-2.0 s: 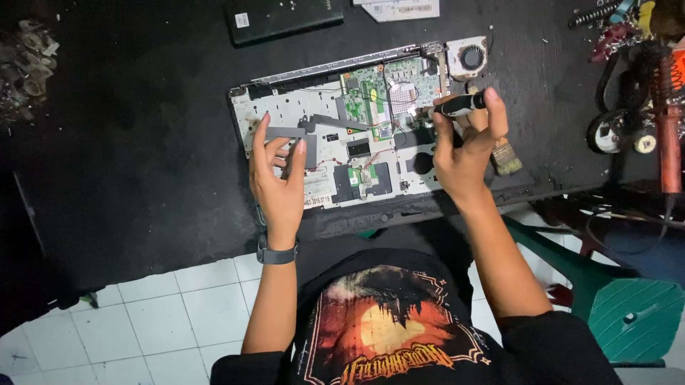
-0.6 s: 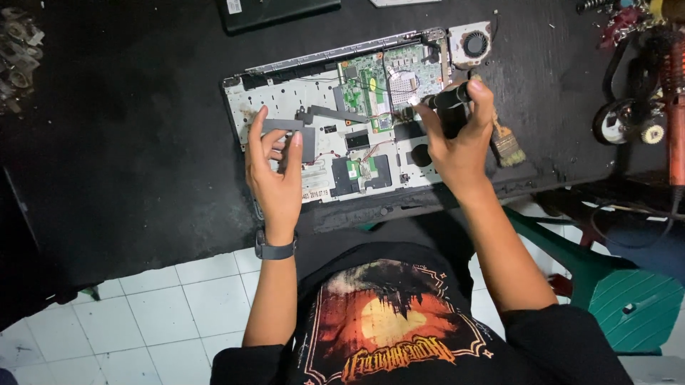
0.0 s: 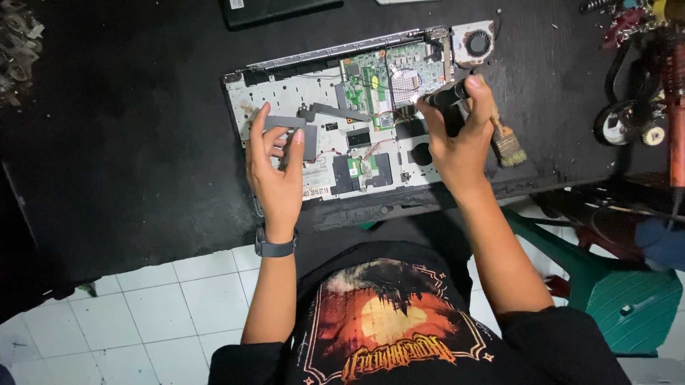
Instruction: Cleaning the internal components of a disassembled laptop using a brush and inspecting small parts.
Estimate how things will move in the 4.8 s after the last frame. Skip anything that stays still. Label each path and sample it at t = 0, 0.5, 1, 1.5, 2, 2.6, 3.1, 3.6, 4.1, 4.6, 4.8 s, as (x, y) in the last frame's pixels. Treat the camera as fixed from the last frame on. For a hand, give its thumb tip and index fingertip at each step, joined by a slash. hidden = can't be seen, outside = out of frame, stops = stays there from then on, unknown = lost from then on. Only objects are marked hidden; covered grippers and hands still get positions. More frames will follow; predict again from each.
black and white screwdriver: (446, 96) (452, 93) (448, 103) (454, 121) (444, 125) (447, 124) (442, 125) (441, 124) (445, 124) (449, 125) (453, 122)
opened laptop chassis: (342, 123) (342, 123) (345, 125) (348, 140) stops
grey angular bracket: (301, 129) (301, 127) (314, 130) (324, 149) stops
left hand: (297, 134)/(264, 108) (297, 133)/(263, 107) (331, 152)/(303, 110) (341, 177)/(316, 132) (324, 164)/(301, 129) (320, 160)/(298, 129) stops
right hand: (426, 101)/(476, 76) (423, 102)/(478, 76) (426, 107)/(476, 83) (429, 121)/(483, 105) (425, 125)/(468, 109) (424, 124)/(472, 109) (422, 123)/(469, 110) (418, 125)/(461, 113) (420, 123)/(470, 115) (427, 121)/(479, 110) (431, 121)/(485, 104)

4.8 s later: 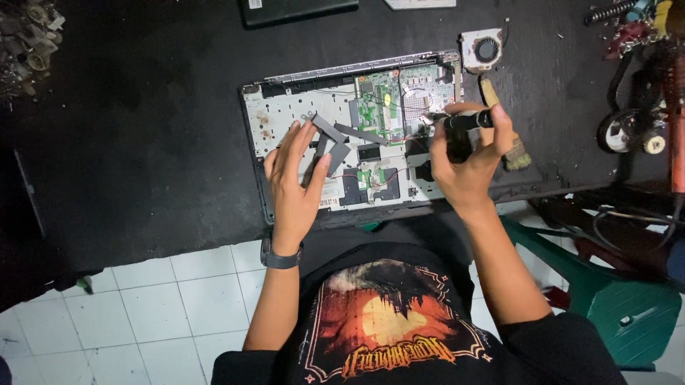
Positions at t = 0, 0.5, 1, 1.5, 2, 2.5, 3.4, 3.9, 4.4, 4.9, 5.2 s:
black and white screwdriver: (462, 121) (465, 123) (466, 121) (460, 116) (533, 122) (538, 168) (540, 193) (543, 187) (521, 90) (450, 56) (443, 58)
left hand: (328, 157)/(311, 124) (330, 157)/(312, 123) (330, 157)/(310, 124) (331, 159)/(311, 123) (325, 157)/(323, 138) (445, 176)/(445, 165) unknown
right hand: (440, 121)/(495, 103) (438, 124)/(491, 108) (440, 122)/(495, 107) (440, 127)/(482, 99) (491, 125)/(597, 114) (499, 168)/(612, 163) (509, 194)/(591, 191) (511, 189)/(596, 185) (487, 92)/(576, 76) (423, 69)/(477, 37) (417, 73)/(467, 40)

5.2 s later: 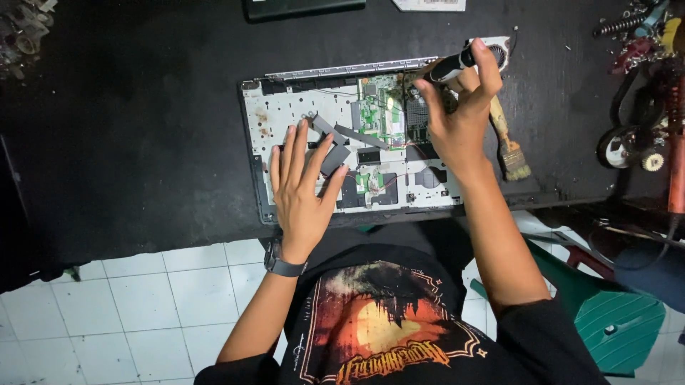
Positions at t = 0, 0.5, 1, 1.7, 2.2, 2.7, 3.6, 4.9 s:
black and white screwdriver: (448, 66) (454, 72) (440, 77) (439, 77) (446, 74) (443, 74) (441, 79) (462, 79)
left hand: (344, 168)/(333, 137) (342, 168)/(331, 137) (343, 168)/(330, 136) (342, 167)/(329, 136) (341, 167)/(330, 136) (340, 166)/(328, 136) (339, 166)/(328, 136) (328, 171)/(326, 154)
right hand: (420, 78)/(474, 50) (419, 81)/(473, 52) (410, 81)/(458, 54) (411, 85)/(458, 57) (413, 86)/(459, 57) (411, 90)/(458, 60) (411, 85)/(458, 61) (428, 84)/(488, 67)

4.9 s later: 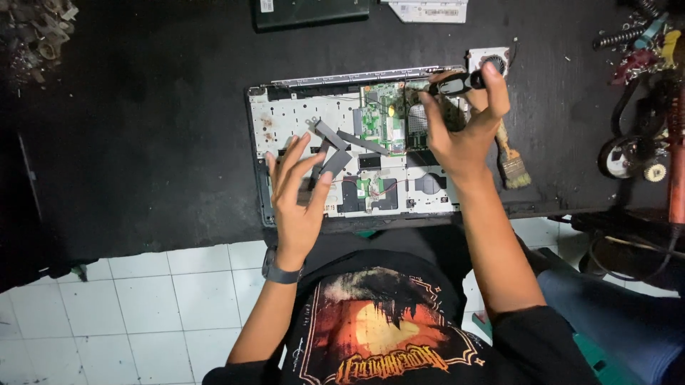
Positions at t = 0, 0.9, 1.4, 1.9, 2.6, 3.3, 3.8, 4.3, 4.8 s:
black and white screwdriver: (454, 84) (642, 139) outside outside (532, 147) stops
wooden-handled paintbrush: (506, 149) (506, 149) (506, 149) (506, 149) (506, 149) (506, 149) (506, 149) (499, 124) (524, 120)
small silver heatsink: (417, 118) (417, 118) (417, 118) (417, 118) (417, 118) (413, 121) (449, 158) (376, 163) (352, 113)
left hand: (328, 174)/(327, 157) (417, 104)/(431, 99) outside outside (352, 185)/(358, 177) (342, 175)/(347, 171) (368, 193)/(365, 171) (364, 175)/(363, 160) (343, 126)/(346, 116)
right hand: (427, 91)/(483, 75) (507, 104)/(642, 108) (554, 140)/(676, 139) (557, 122)/(650, 85) (488, 127)/(502, 110) (419, 134)/(432, 127) (467, 162)/(480, 144) (494, 134)/(526, 132) (539, 106)/(523, 118)

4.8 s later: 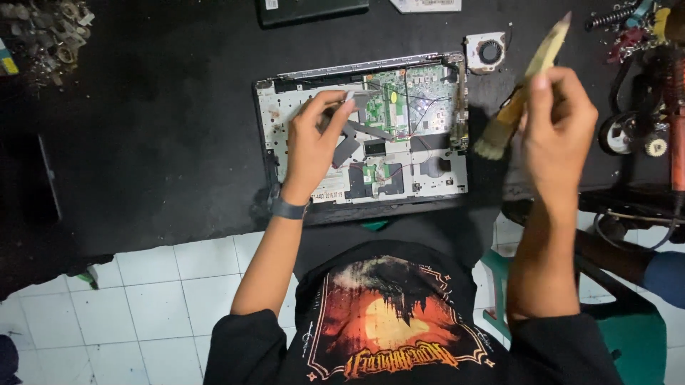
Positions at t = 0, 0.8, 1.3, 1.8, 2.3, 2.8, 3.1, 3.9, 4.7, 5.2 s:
wooden-handled paintbrush: (523, 89) (403, 94) (405, 101) (408, 95) (409, 98) (415, 102) (400, 108) (416, 103) (406, 104) (400, 108)
small silver heatsink: (358, 96) (351, 95) (353, 87) (346, 87) (348, 87) (351, 89) (354, 90) (348, 92) (352, 92) (355, 89)
left hand: (350, 107)/(351, 99) (344, 96)/(345, 76) (352, 104)/(346, 73) (354, 102)/(344, 72) (352, 102)/(339, 81) (351, 104)/(338, 75) (352, 107)/(338, 75) (354, 108)/(350, 94) (351, 107)/(339, 98) (349, 111)/(335, 100)
right hand: (538, 77)/(523, 92) (408, 98)/(410, 92) (417, 98)/(418, 88) (415, 99)/(417, 88) (416, 102)/(419, 91) (418, 107)/(420, 95) (405, 109)/(406, 99) (427, 110)/(430, 99) (411, 110)/(415, 100) (402, 111)/(408, 100)

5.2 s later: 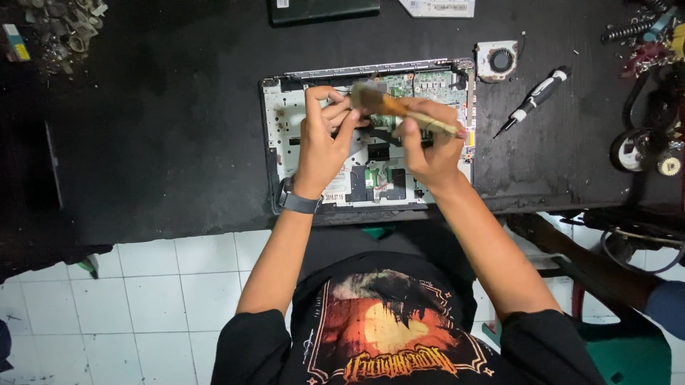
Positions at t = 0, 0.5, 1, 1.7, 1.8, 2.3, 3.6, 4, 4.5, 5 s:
wooden-handled paintbrush: (406, 111) (409, 113) (409, 117) (404, 127) (406, 125) (405, 119) (414, 121) (414, 118) (414, 114) (410, 121)
small silver heatsink: (362, 91) (360, 91) (358, 92) (350, 90) (353, 91) (363, 98) (354, 104) (354, 106) (349, 97) (348, 96)
left hand: (354, 112)/(341, 101) (352, 109)/(334, 107) (347, 104)/(344, 73) (334, 101)/(334, 101) (338, 103)/(338, 103) (349, 104)/(354, 94) (354, 109)/(358, 92) (351, 114)/(336, 93) (349, 101)/(350, 80) (344, 103)/(334, 77)
right hand: (408, 115)/(414, 104) (412, 113)/(416, 104) (412, 120)/(418, 112) (405, 124)/(412, 113) (407, 124)/(412, 114) (412, 118)/(416, 109) (413, 128)/(420, 117) (412, 124)/(417, 114) (419, 121)/(425, 112) (414, 124)/(420, 115)

